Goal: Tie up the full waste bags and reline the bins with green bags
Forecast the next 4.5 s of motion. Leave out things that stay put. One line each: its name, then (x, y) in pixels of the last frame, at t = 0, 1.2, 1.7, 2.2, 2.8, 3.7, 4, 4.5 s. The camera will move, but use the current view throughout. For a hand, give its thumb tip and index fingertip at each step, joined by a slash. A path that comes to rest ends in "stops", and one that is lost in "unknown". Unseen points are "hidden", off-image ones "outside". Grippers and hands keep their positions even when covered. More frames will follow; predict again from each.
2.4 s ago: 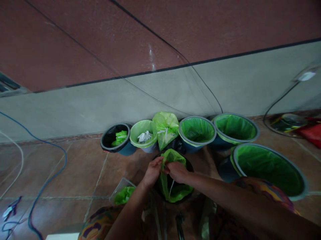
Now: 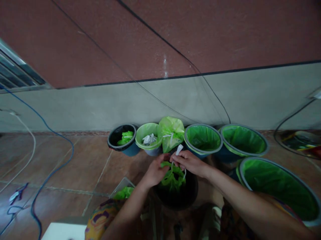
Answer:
left hand: (169, 165)/(172, 155) (171, 160)/(173, 164) (179, 174)/(177, 179) (173, 163)/(174, 173) (174, 164)/(176, 172) (176, 176)/(180, 174) (174, 171)/(177, 170) (172, 169)/(173, 170)
right hand: (171, 157)/(171, 165) (177, 161)/(180, 170) (172, 161)/(175, 169) (176, 167)/(175, 168) (193, 150)/(190, 149) (178, 165)/(173, 168) (174, 165)/(169, 168) (175, 170)/(175, 172)

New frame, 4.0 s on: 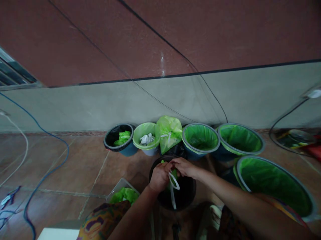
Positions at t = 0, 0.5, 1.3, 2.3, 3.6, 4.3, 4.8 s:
left hand: (172, 172)/(175, 170) (170, 170)/(171, 171) (172, 169)/(172, 170) (169, 169)/(170, 170) (174, 170)/(177, 169) (168, 160)/(168, 163) (169, 166)/(169, 168)
right hand: (172, 166)/(167, 168) (172, 170)/(173, 173) (174, 157)/(179, 163) (173, 163)/(176, 169) (173, 166)/(174, 169) (171, 164)/(173, 172) (169, 168)/(166, 171)

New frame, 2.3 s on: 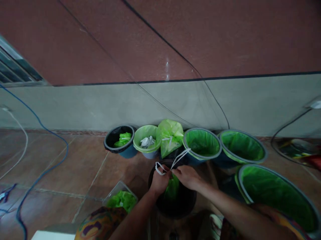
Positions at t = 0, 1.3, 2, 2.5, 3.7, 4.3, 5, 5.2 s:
left hand: (170, 174)/(170, 175) (175, 175)/(178, 174) (169, 165)/(169, 168) (170, 171)/(170, 174) (168, 170)/(172, 167) (169, 171)/(172, 170) (167, 170)/(172, 174) (166, 170)/(170, 171)
right hand: (174, 168)/(177, 175) (173, 171)/(174, 174) (172, 169)/(173, 178) (170, 173)/(166, 176) (171, 167)/(171, 170) (172, 169)/(173, 175) (173, 171)/(170, 173) (171, 171)/(172, 174)

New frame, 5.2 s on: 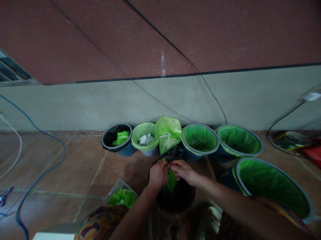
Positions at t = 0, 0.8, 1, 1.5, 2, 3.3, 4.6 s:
green drawstring bag with dark waste: (170, 179) (171, 178) (170, 178) (167, 177) (168, 177) (168, 180) (167, 122)
left hand: (165, 166)/(169, 167) (165, 170)/(166, 173) (162, 172)/(164, 176) (160, 180)/(160, 167) (172, 194)/(170, 182) (170, 167)/(173, 160) (169, 136)/(163, 126)
right hand: (170, 168)/(171, 171) (174, 168)/(171, 164) (177, 166)/(173, 162) (179, 159)/(178, 153) (176, 185)/(169, 180) (172, 167)/(167, 169) (168, 126)/(173, 114)

